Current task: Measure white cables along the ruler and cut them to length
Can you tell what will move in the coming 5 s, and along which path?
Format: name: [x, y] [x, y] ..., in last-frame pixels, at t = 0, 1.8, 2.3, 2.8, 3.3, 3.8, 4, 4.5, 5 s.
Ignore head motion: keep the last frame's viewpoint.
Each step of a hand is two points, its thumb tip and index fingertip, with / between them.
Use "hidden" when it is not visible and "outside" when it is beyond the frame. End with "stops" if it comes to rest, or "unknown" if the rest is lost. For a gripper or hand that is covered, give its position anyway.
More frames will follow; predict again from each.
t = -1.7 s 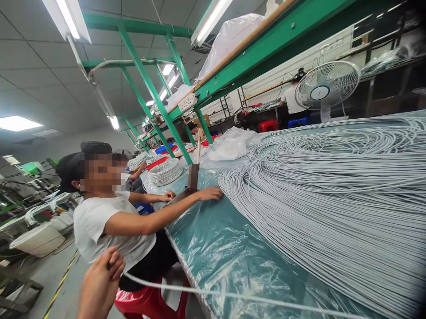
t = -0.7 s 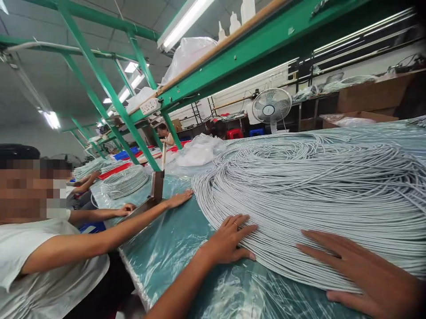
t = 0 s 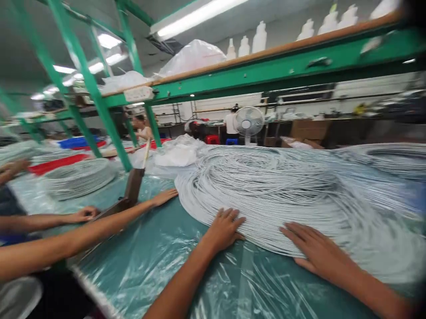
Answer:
large bundle of white cables: [273, 193] [246, 185] [251, 183] [244, 186] [244, 188] [276, 192] stops
long steel ruler: hidden [250, 227] [250, 227] [250, 227] [250, 227] [210, 228] [230, 237] [235, 250] [254, 254]
left hand: [246, 239]/[246, 219] [254, 217]/[252, 206] [246, 213]/[250, 204] [245, 211]/[250, 203] [248, 213]/[249, 206] [258, 241]/[258, 224] [251, 263]/[247, 239] [251, 300]/[248, 263] [244, 288]/[243, 258]
right hand: [297, 254]/[281, 231] [409, 220]/[419, 215] unknown

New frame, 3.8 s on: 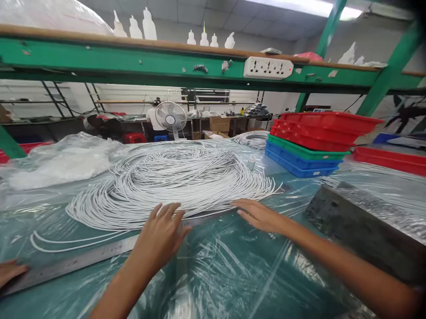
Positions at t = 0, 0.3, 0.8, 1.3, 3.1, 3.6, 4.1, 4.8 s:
long steel ruler: [136, 241] [165, 237] [171, 246] [191, 237] [214, 231] stops
single white cable: hidden hidden hidden hidden hidden [200, 216] [195, 221] [190, 231]
left hand: [185, 225]/[184, 211] [183, 247]/[179, 229] [185, 279]/[180, 249] [179, 274]/[176, 248] [154, 254]/[148, 237] [139, 247]/[140, 262] [139, 249]/[142, 231] [114, 253]/[121, 257]
right hand: [240, 213]/[230, 206] [235, 225]/[225, 216] [247, 227]/[238, 215] [250, 239]/[240, 223] unknown

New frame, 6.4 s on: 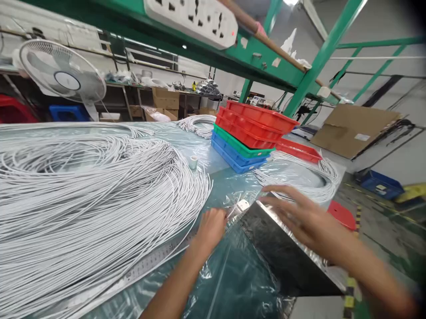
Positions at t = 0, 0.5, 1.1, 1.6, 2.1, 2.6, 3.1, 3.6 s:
single white cable: [123, 294] [152, 289] [186, 269] [198, 261] hidden hidden hidden hidden
left hand: [225, 219]/[225, 222] [229, 218]/[237, 218] [236, 210]/[242, 214] [236, 213]/[243, 217] [237, 215]/[240, 212] [239, 213]/[239, 214] [239, 212]/[239, 212] [238, 211]/[239, 210]
right hand: [272, 207]/[255, 197] [249, 173]/[244, 174] [243, 187]/[239, 189] [243, 198]/[242, 200] stops

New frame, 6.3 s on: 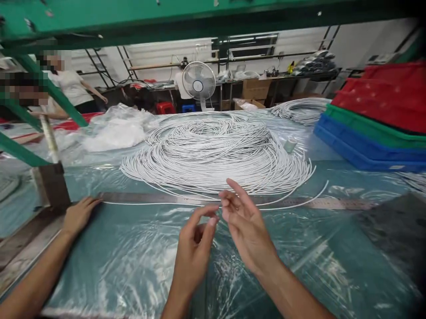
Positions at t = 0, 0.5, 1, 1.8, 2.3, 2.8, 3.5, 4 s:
single white cable: [216, 207] [195, 204] [195, 204] [233, 205] [226, 199] [236, 206] hidden hidden
single white cable: hidden hidden hidden hidden hidden [207, 211] [216, 221] [258, 198]
left hand: [216, 215]/[217, 208] [197, 244]/[199, 235] unknown
right hand: [226, 207]/[228, 179] [197, 227]/[192, 211] [195, 237]/[183, 237] [258, 176]/[255, 172] [289, 153]/[278, 152] [259, 163]/[258, 162] [234, 210]/[235, 211] [320, 204]/[318, 206]

